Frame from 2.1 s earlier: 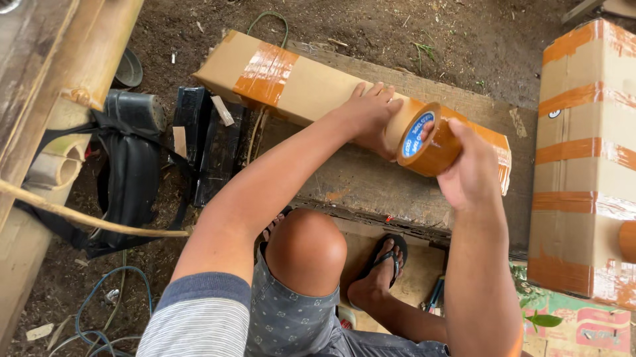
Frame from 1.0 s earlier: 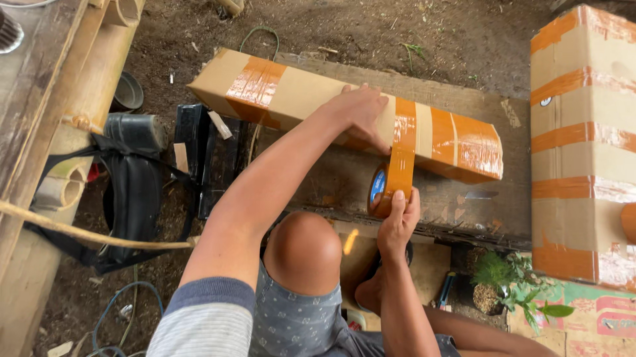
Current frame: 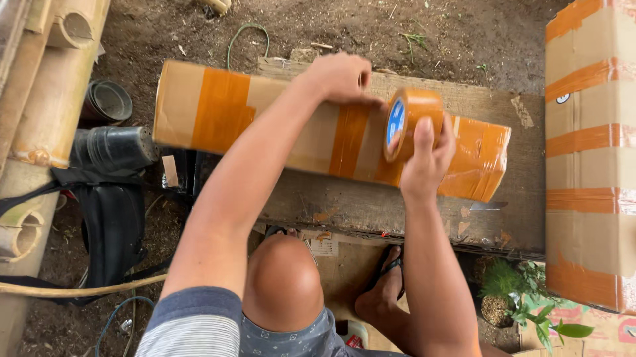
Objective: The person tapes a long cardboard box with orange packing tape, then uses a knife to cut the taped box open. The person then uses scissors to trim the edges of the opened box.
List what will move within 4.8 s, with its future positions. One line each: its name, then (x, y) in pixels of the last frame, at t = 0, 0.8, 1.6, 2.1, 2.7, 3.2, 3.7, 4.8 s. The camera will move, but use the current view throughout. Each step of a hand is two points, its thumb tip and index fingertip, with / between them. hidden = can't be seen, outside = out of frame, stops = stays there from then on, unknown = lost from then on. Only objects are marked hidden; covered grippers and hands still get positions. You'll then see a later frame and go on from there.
long narrow cardboard box with orange tape stripes: (333, 134) (334, 108) (334, 106) (337, 116) (327, 112) stops
orange packing tape roll with blue core: (412, 125) (415, 133) (384, 173) (381, 168) (389, 174) (390, 167) (389, 168) (358, 214)
small metal knife blade: (484, 206) (484, 206) (484, 206) (484, 206) (491, 204) (472, 152) (416, 104) (445, 118)
left hand: (385, 112)/(364, 89) (378, 151)/(376, 96) (381, 126)/(397, 80) (393, 130)/(405, 90) (403, 165)/(390, 99) (403, 161)/(402, 133) (405, 161)/(403, 133) (374, 220)/(385, 193)
right hand: (427, 119)/(416, 112) (448, 110)/(424, 119) (398, 161)/(382, 164) (400, 149)/(379, 148) (484, 205)/(479, 185) (470, 152)/(468, 145) (426, 104)/(422, 100) (414, 132)/(448, 105)

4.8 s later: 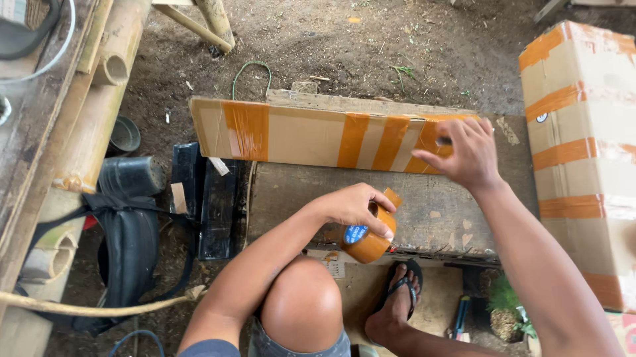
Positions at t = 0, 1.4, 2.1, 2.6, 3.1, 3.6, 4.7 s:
long narrow cardboard box with orange tape stripes: (333, 137) (337, 136) (339, 174) (392, 175) (398, 177) (398, 177) (386, 176)
orange packing tape roll with blue core: (368, 234) (356, 248) (366, 262) (351, 148) (396, 195) (423, 203) (400, 190)
small metal knife blade: (444, 141) (452, 220) stops
left hand: (385, 238)/(391, 213) (371, 261)/(387, 238) (377, 282)/(405, 252) (362, 140)/(313, 73) (379, 150)/(381, 148) (359, 128)/(358, 136) (360, 150)/(354, 131)
right hand: (414, 155)/(442, 130) (378, 136)/(393, 95) (385, 183)/(369, 140) (411, 179)/(402, 133) (393, 235)/(400, 186) (436, 190)/(420, 181) (403, 182)/(397, 175)

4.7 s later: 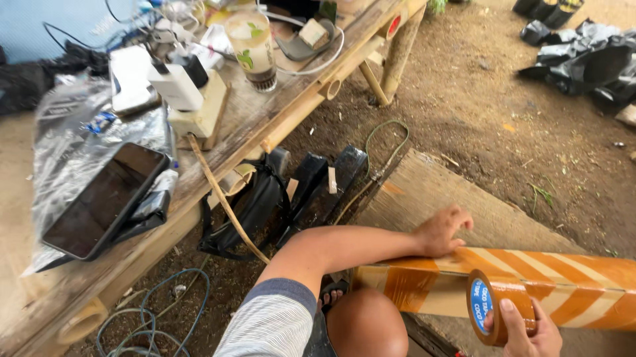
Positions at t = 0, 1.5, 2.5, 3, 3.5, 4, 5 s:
long narrow cardboard box with orange tape stripes: (507, 283) (492, 285) (506, 286) (506, 281) (505, 261) (521, 224) (515, 224)
orange packing tape roll with blue core: (500, 307) (492, 305) (477, 324) (466, 320) (483, 266) (479, 202) (471, 276)
left hand: (476, 245)/(479, 226) (456, 303)/(486, 266) (444, 287)/(466, 258) (439, 275)/(451, 252) (454, 232)/(451, 231) (437, 265)/(443, 184) (446, 245)/(442, 197)
right hand: (507, 301)/(502, 291) (514, 291)/(503, 286) (496, 336)/(484, 325) (485, 329)/(471, 322) (499, 272)/(493, 257) (495, 197)/(483, 199) (489, 261)/(471, 261)

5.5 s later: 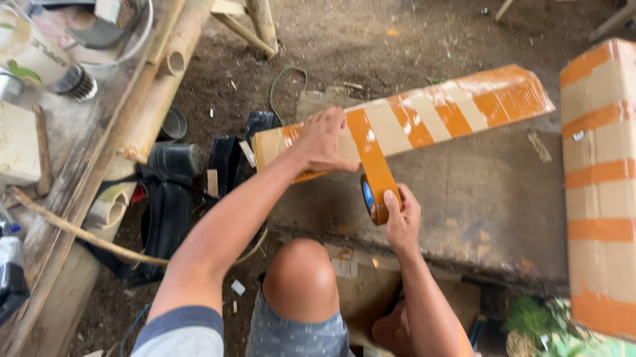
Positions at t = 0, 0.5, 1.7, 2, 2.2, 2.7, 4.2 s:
long narrow cardboard box with orange tape stripes: (399, 124) (406, 186) (399, 133) (398, 129) (395, 128) (395, 127) (397, 172)
orange packing tape roll with blue core: (380, 197) (389, 226) (356, 109) (356, 103) (362, 115) (370, 184) (366, 182)
left hand: (359, 167)/(345, 123) (360, 197)/(358, 145) (342, 163)/(328, 111) (335, 182)/(329, 116) (337, 180)/(329, 119) (336, 174)/(329, 111) (337, 163)/(321, 163)
right hand: (388, 191)/(379, 192) (397, 213)/(385, 215) (357, 74)/(348, 96) (356, 83)/(351, 93) (361, 95)/(355, 100) (377, 166)/(365, 173) (368, 182)/(365, 170)

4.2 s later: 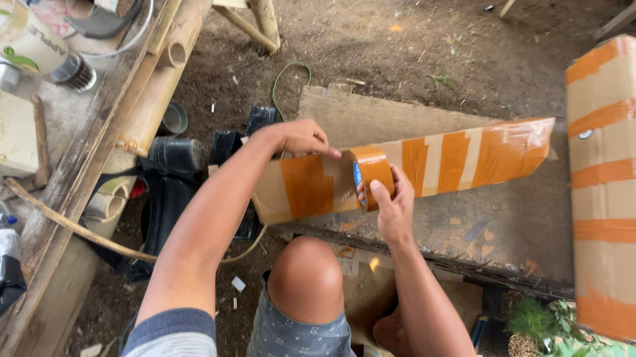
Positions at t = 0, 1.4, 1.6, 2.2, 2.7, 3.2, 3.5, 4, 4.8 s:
long narrow cardboard box with orange tape stripes: (402, 169) (393, 117) (393, 117) (393, 119) (390, 128) (384, 128) stops
orange packing tape roll with blue core: (371, 178) (370, 149) (368, 171) (363, 175) (357, 174) (361, 176) stops
small metal knife blade: (476, 230) (476, 230) (476, 230) (476, 230) (476, 230) (476, 230) (476, 230) (484, 232) (377, 133)
left hand: (342, 159)/(325, 159) (340, 156)/(331, 96) (340, 155)/(330, 99) (344, 143)/(360, 84) (334, 130)/(368, 115) (362, 155)/(348, 127) (374, 186)/(367, 141) (371, 194)/(367, 151) (376, 192)/(371, 151)
right hand: (373, 178)/(370, 166) (381, 122)/(366, 137) (380, 148)/(365, 160) (368, 159)/(359, 165) (364, 152)/(352, 160) (372, 140)/(351, 152) (409, 183)/(411, 178) (482, 235)/(486, 226) (387, 130)/(381, 129)

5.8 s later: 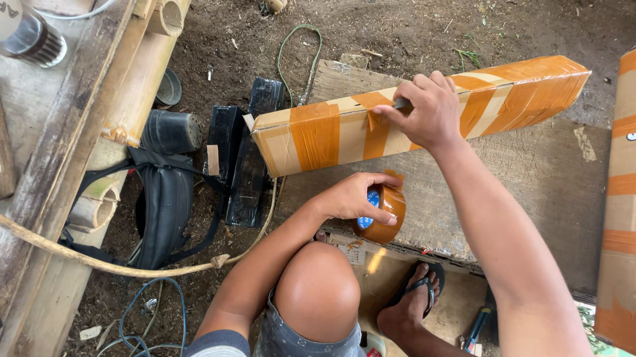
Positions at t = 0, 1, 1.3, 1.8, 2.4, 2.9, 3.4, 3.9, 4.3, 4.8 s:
long narrow cardboard box with orange tape stripes: (419, 114) (411, 118) (410, 121) (410, 121) (410, 121) (412, 127) (406, 130) (402, 133) (405, 128) (400, 123)
orange packing tape roll with blue core: (380, 212) (384, 217) (427, 210) (483, 223) (508, 198) (552, 216) (572, 231) (586, 241) (585, 243) (576, 235)
small metal knife blade: (400, 103) (451, 117) (509, 230) hidden hidden hidden hidden hidden hidden hidden
left hand: (392, 225)/(400, 185) (397, 234)/(411, 187) (438, 238)/(481, 188) (479, 249)/(557, 192) (473, 174)/(500, 90) (429, 138)/(446, 79) (421, 133)/(439, 70) (422, 128)/(438, 67) (409, 141)/(423, 86) (402, 138)/(410, 74)
right hand: (374, 115)/(402, 101) (414, 146)/(442, 118) (478, 227)/(500, 219) (508, 216)/(506, 193) (528, 203)/(536, 194) (576, 214)/(584, 211) (595, 226)/(607, 217) (616, 234)/(621, 226) (615, 234)/(620, 228) (601, 228)/(596, 248)

